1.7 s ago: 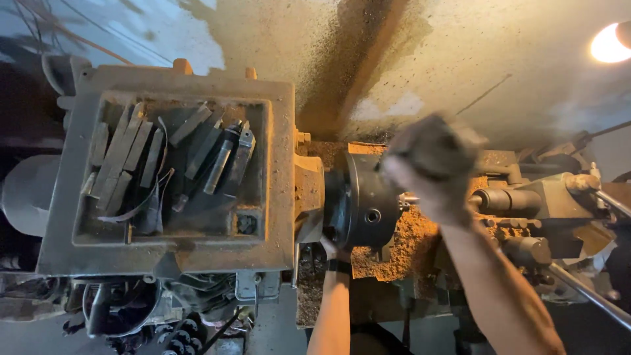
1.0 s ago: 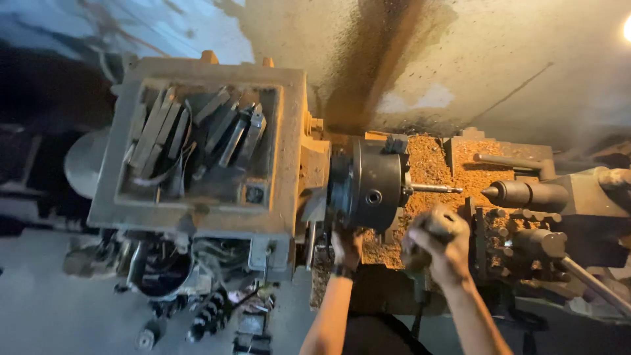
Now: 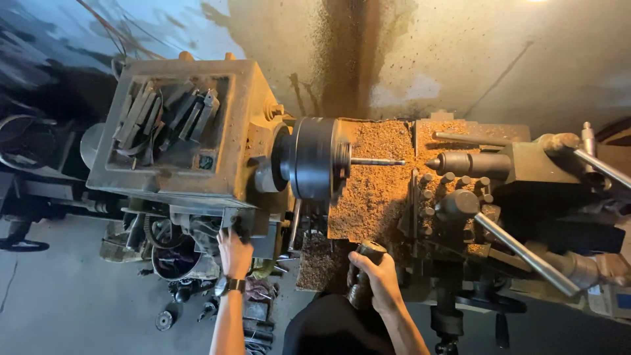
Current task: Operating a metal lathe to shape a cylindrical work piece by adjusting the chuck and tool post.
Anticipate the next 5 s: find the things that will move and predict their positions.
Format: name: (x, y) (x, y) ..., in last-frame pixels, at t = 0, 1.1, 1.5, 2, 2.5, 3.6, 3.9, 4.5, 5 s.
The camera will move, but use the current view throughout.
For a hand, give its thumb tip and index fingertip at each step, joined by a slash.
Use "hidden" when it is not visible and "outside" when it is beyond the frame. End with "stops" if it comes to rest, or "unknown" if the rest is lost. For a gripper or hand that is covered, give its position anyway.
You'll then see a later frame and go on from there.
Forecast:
heavy steel cylinder with centre hole: (366, 268) (372, 266) (384, 274) (381, 285) (379, 293) (300, 112) (345, 132) (366, 261) (366, 268)
round black lathe chuck: (317, 159) (317, 159) (318, 159) (322, 153) (312, 151) (331, 167) (331, 162) (313, 157) (313, 157)
left hand: (242, 234)/(234, 228) (315, 225)/(316, 214) (340, 128)/(327, 113) (346, 119)/(339, 120) (337, 177)/(333, 156) (297, 188)/(317, 171) (304, 187)/(318, 173) (251, 235)/(235, 229) (241, 225)/(234, 232)
right hand: (353, 255)/(358, 260) (358, 252)/(362, 255) (379, 261)/(370, 256) unknown

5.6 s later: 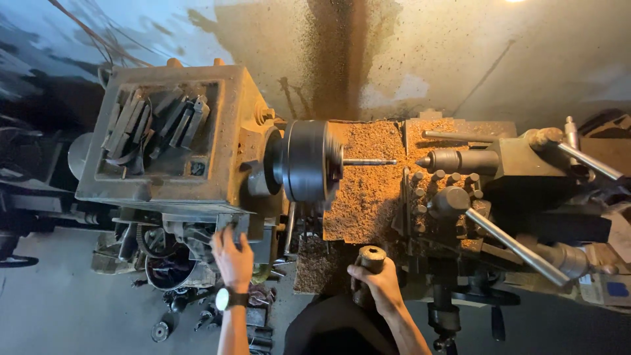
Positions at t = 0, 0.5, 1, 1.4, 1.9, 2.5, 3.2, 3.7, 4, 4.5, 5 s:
heavy steel cylinder with centre hole: (368, 269) (370, 271) (373, 269) (370, 209) (295, 108) (308, 109) (356, 256) (358, 262) stops
round black lathe chuck: (310, 161) (310, 161) (310, 161) (311, 156) (327, 171) (330, 173) (304, 159) stops
left hand: (242, 237)/(232, 227) (311, 234)/(308, 225) (315, 221)/(317, 214) (311, 216)/(316, 213) (295, 192)/(309, 183) (298, 197)/(314, 187) (224, 238)/(212, 242) (237, 240)/(225, 236) (235, 241)/(222, 229) (298, 238)/(297, 226) (313, 190)/(303, 169)
right hand: (351, 269)/(356, 268) (354, 270)/(359, 268) (357, 267)/(364, 267) (348, 214)/(356, 201) (283, 117)/(286, 109) (289, 123)/(295, 112) (338, 257)/(344, 255) (340, 261)/(346, 259) (342, 260)/(347, 257) stops

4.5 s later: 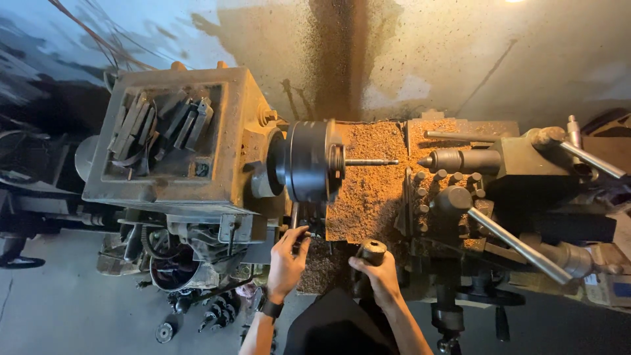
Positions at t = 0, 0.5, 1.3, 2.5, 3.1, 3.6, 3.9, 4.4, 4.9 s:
heavy steel cylinder with centre hole: (369, 262) (371, 262) (371, 268) (305, 122) (326, 168) (369, 253) (371, 263) (370, 264) (375, 263)
round black lathe chuck: (313, 161) (315, 163) (317, 162) (342, 168) (342, 173) (305, 159) stops
left hand: (308, 239)/(306, 227) (322, 190)/(312, 170) (340, 126)/(335, 110) (300, 185)/(315, 171) (307, 197)/(323, 186) (241, 238)/(228, 239) (235, 235)/(229, 243) (233, 227)/(231, 242) (230, 247)/(224, 232)
right hand: (353, 261)/(357, 257) (355, 260)/(360, 257) (355, 273)/(361, 264) (289, 128)/(292, 123) (303, 176)/(307, 172) (355, 251)/(361, 247) (358, 259)/(363, 255) stops

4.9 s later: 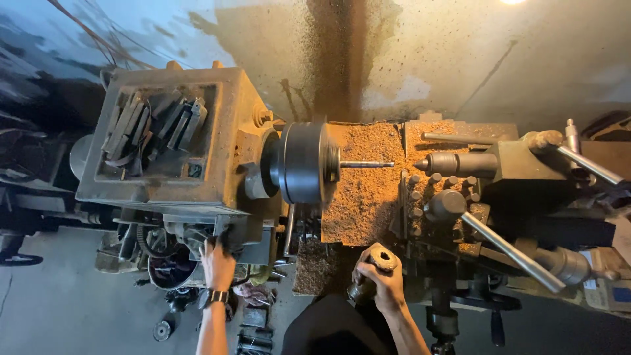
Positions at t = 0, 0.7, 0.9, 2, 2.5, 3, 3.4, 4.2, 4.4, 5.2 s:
heavy steel cylinder with centre hole: (375, 270) (384, 267) (384, 266) (382, 263) (382, 261) (368, 190) (298, 122) (326, 172) (346, 219) (364, 276)
round black lathe chuck: (308, 163) (308, 163) (308, 163) (306, 160) (306, 164) (327, 167) (331, 166) (333, 171) (323, 167) (300, 169)
left hand: (228, 250)/(223, 234) (338, 248)/(336, 253) (335, 249)/(335, 253) (328, 185)/(313, 149) (323, 143)/(320, 128) (299, 218)/(309, 217) (297, 191)/(315, 179) (300, 196)/(314, 190) (302, 210)/(308, 203) (232, 238)/(227, 247)
right hand: (359, 266)/(364, 264) (369, 260)/(373, 259) (370, 260)/(374, 258) (370, 256)/(374, 254) (369, 254)/(374, 254) (346, 196)/(351, 194) (282, 130)/(289, 125) (304, 180)/(312, 175) (324, 227)/(332, 225) (349, 269)/(351, 269)

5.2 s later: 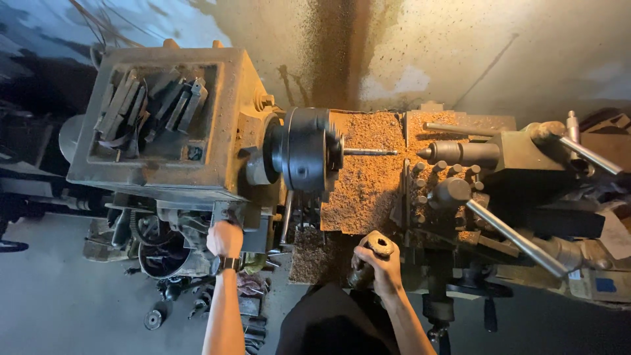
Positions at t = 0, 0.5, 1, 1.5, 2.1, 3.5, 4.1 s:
left hand: (234, 221)/(229, 231) (232, 218)/(222, 227) (246, 232)/(236, 221) (340, 233)/(340, 223) (335, 230)/(337, 222) (226, 230)/(223, 215) (265, 208)/(262, 198)

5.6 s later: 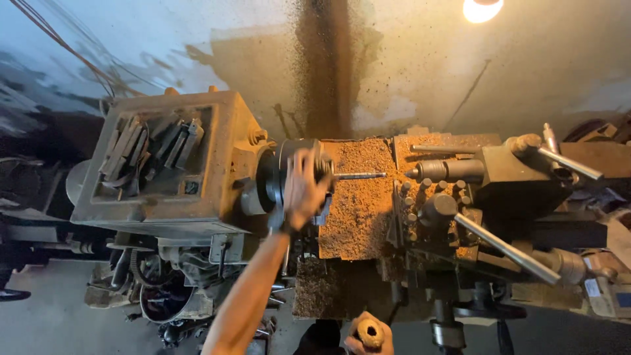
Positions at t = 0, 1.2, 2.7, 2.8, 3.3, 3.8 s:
heavy steel cylinder with centre hole: hidden (281, 96) hidden (397, 265) (349, 274) (352, 277)
round black lathe chuck: (302, 176) (319, 179) (291, 176) stops
small lathe switch lever: (223, 258) (223, 258) (250, 240) (251, 244) (225, 246) (224, 249)
left hand: (340, 174)/(318, 148) (287, 205)/(303, 191) (248, 245)/(240, 245) (245, 248)/(235, 249) (229, 251)/(224, 260) (230, 245)/(215, 254)

